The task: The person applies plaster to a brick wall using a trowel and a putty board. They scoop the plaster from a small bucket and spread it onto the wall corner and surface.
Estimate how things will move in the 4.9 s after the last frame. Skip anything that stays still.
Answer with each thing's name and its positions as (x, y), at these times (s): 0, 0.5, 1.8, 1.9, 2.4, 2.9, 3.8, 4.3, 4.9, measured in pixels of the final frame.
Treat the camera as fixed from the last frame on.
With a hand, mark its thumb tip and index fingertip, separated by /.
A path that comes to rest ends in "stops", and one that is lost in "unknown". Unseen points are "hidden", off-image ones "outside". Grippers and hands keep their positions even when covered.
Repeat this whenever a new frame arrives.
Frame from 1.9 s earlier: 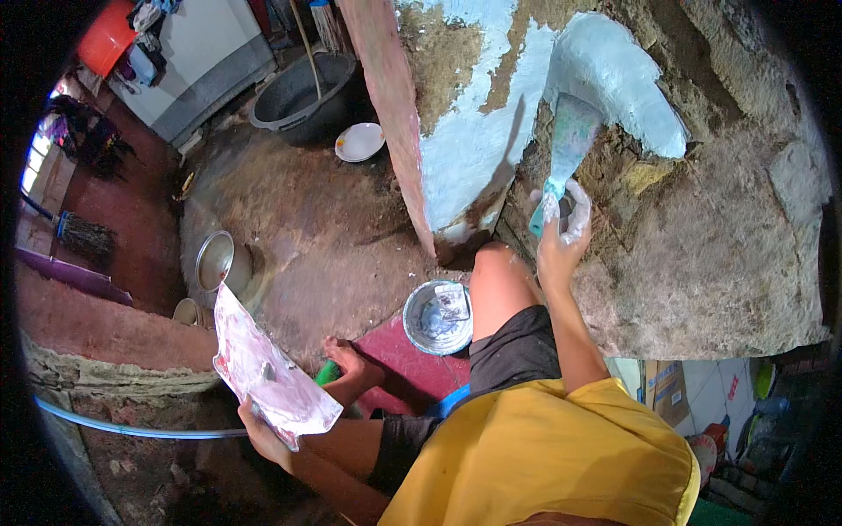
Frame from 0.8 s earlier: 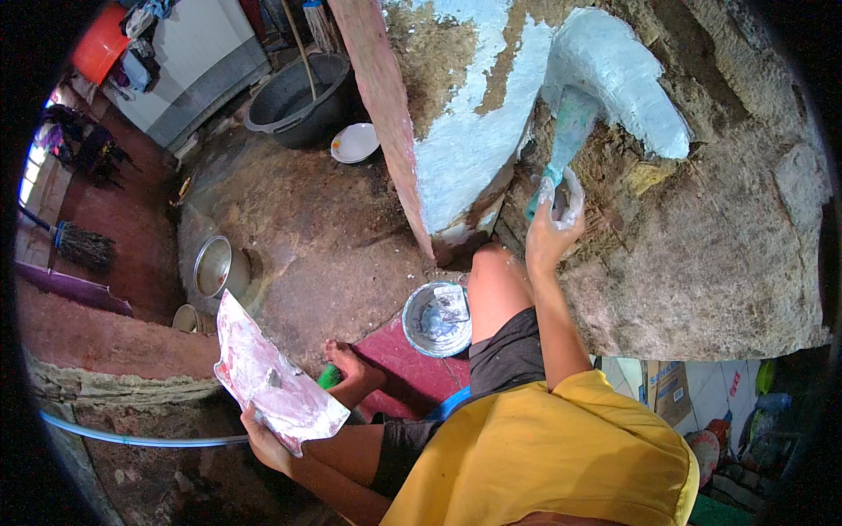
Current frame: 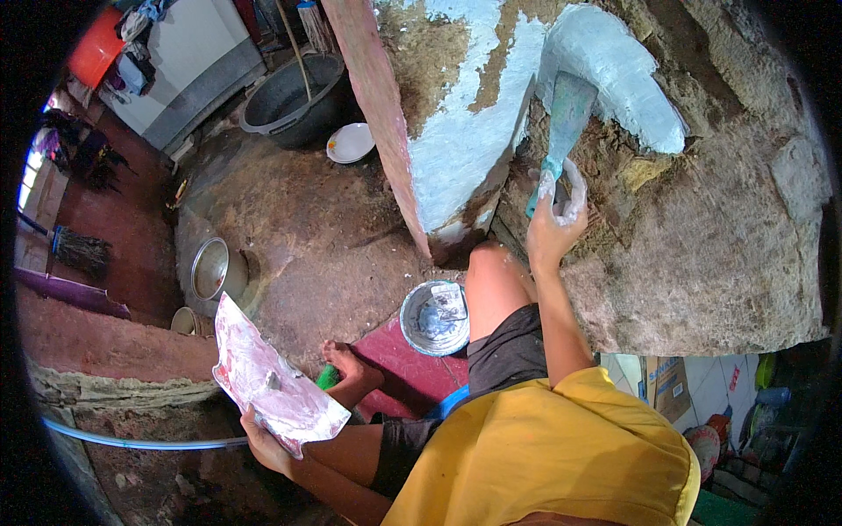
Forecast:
metal putty knife with teal handle: (560, 142) (559, 153) (550, 123) (550, 123) (568, 133) (561, 145) (551, 154) (562, 148) (565, 153)
right hand: (550, 184)/(563, 163) (547, 187)/(561, 169) (540, 159)/(554, 141) (538, 158)/(552, 142) (555, 172)/(570, 153) (547, 185)/(564, 164) (535, 189)/(550, 171) (545, 184)/(563, 169) (545, 190)/(562, 173)

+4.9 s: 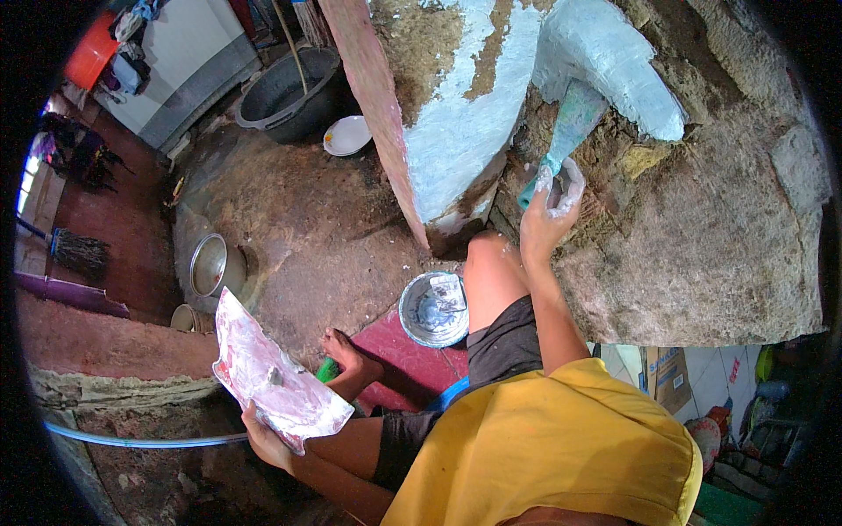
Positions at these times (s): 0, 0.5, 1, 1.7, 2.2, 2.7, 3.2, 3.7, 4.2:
metal putty knife with teal handle: (563, 142) (559, 142) (544, 142) (536, 140) (542, 147) (549, 140) (552, 133) (549, 134) (537, 149)
right hand: (543, 180)/(560, 162) (541, 182)/(558, 164) (532, 179)/(547, 161) (523, 179)/(537, 158) (525, 176)/(541, 162) (532, 173)/(547, 158) (536, 165)/(553, 151) (533, 171)/(549, 152) (526, 180)/(540, 163)

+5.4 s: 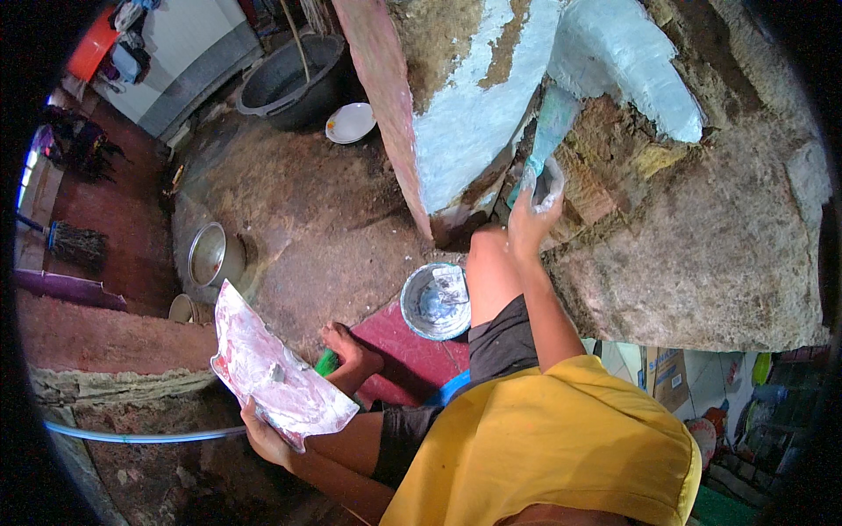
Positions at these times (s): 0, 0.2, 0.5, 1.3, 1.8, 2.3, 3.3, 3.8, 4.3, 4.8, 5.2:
metal putty knife with teal handle: (543, 143) (549, 125) (540, 133) (541, 146) (545, 133) (705, 36) (606, 15) outside (596, 4) outside outside
plaster-smeared red putty board: (275, 371) (275, 372) (275, 373) (277, 370) (281, 365) (305, 354) (305, 367) (303, 369) stops
right hand: (533, 178)/(548, 158) (534, 161)/(549, 141) (527, 166)/(539, 149) (528, 179)/(542, 164) (547, 174)/(562, 146) (757, 95)/(733, 38) (655, 12)/outside outside outside outside outside

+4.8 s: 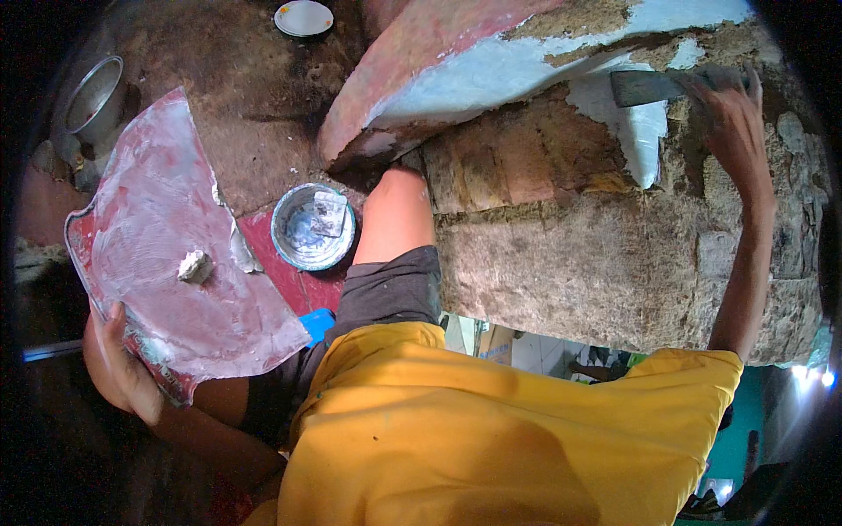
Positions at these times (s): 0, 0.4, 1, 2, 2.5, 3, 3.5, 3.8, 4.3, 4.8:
metal putty knife with teal handle: (671, 84) (674, 78) (700, 105) (379, 258) (370, 227) (437, 175) (547, 171) (572, 180) (598, 203) (603, 206)
plaster-smeared red putty board: (180, 256) (178, 259) (176, 256) (219, 207) (250, 211) (262, 211) (277, 221) (278, 220) stops
left hand: (106, 308)/(106, 282) (108, 312)/(105, 284) (107, 311)/(108, 286) (181, 261)/(179, 225) (199, 269)/(194, 231) (213, 248)/(210, 220) (233, 249)/(232, 226) (232, 248)/(232, 227) (236, 244)/(234, 221) (239, 242)/(237, 220)
right hand: (716, 117)/(706, 85) (714, 106)/(703, 77) (738, 142)/(740, 116) (418, 275)/(402, 256) (398, 259)/(388, 239) (447, 235)/(456, 191) (547, 191)/(541, 169) (569, 201)/(566, 178) (598, 229)/(591, 204) (608, 232)/(597, 214)

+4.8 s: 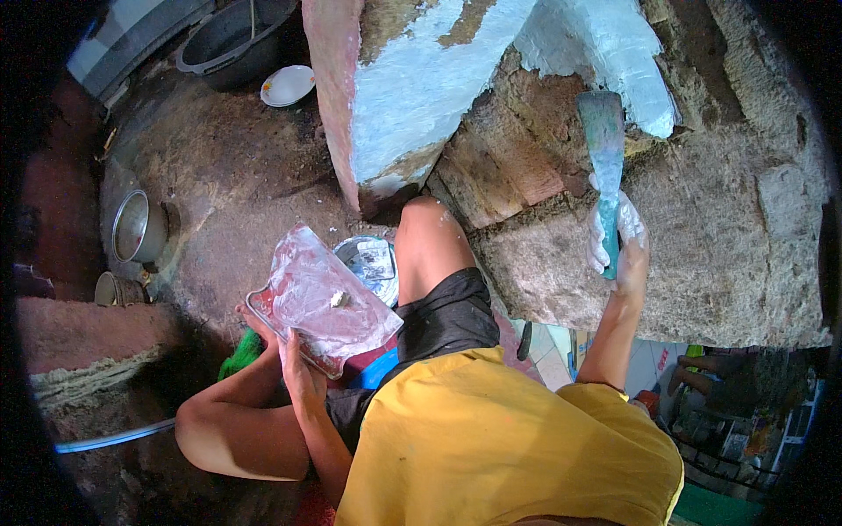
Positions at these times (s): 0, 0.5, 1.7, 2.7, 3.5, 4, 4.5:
metal putty knife with teal handle: (608, 181) (612, 175) (614, 193) (447, 290) (414, 258) (414, 288) (430, 279)
plaster-smeared red putty board: (322, 300) (324, 298) (329, 293) (330, 291) (310, 305) (315, 324) (283, 322)
left hand: (291, 332)/(288, 312) (293, 331)/(290, 312) (295, 325)/(293, 307) (290, 316)/(284, 290) (265, 329)/(263, 302) (261, 344)/(259, 308) (240, 348)/(232, 317)
right hand: (621, 211)/(606, 191) (627, 203)/(610, 182) (628, 225)/(616, 206) (483, 303)/(467, 271) (452, 286)/(440, 270) (445, 280)/(434, 279) (459, 271)/(448, 269)

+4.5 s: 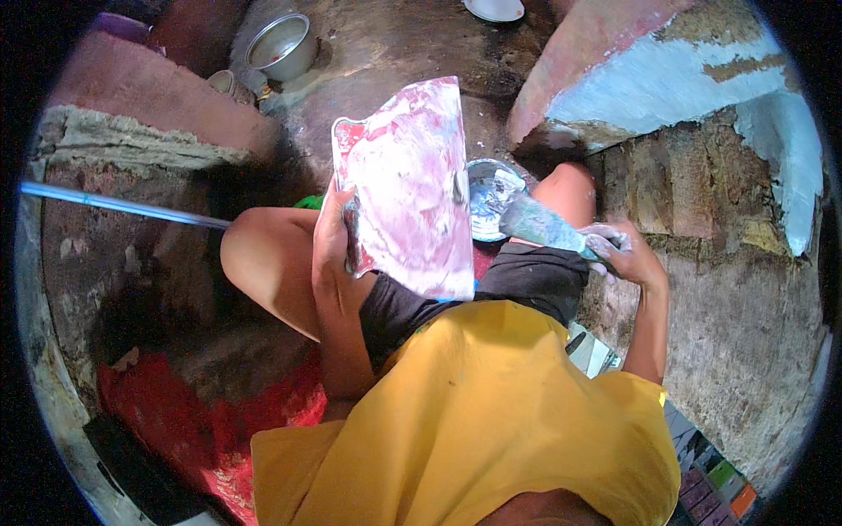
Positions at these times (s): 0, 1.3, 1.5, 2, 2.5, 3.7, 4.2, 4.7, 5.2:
metal putty knife with teal handle: (559, 234) (499, 180) (580, 188) (732, 261) (738, 243) (754, 212) (755, 220) (750, 213) (747, 210)
plaster-smeared red putty board: (408, 191) (403, 175) (436, 178) (579, 194) (570, 192) (569, 194) stops
left hand: (352, 189)/(356, 160) (354, 196)/(352, 177) (388, 188)/(393, 171) (530, 173)/(528, 155) (529, 173)/(529, 155) (529, 182)/(529, 163) (528, 182)/(526, 163) (530, 184)/(529, 166) (531, 184)/(533, 167)
right hand: (588, 243)/(578, 235) (531, 242)/(537, 185) (605, 251)/(611, 204) (726, 300)/(730, 274) (737, 279)/(736, 255) (756, 249)/(748, 234) (757, 256)/(751, 245) (752, 257)/(749, 242) (748, 253)/(744, 244)

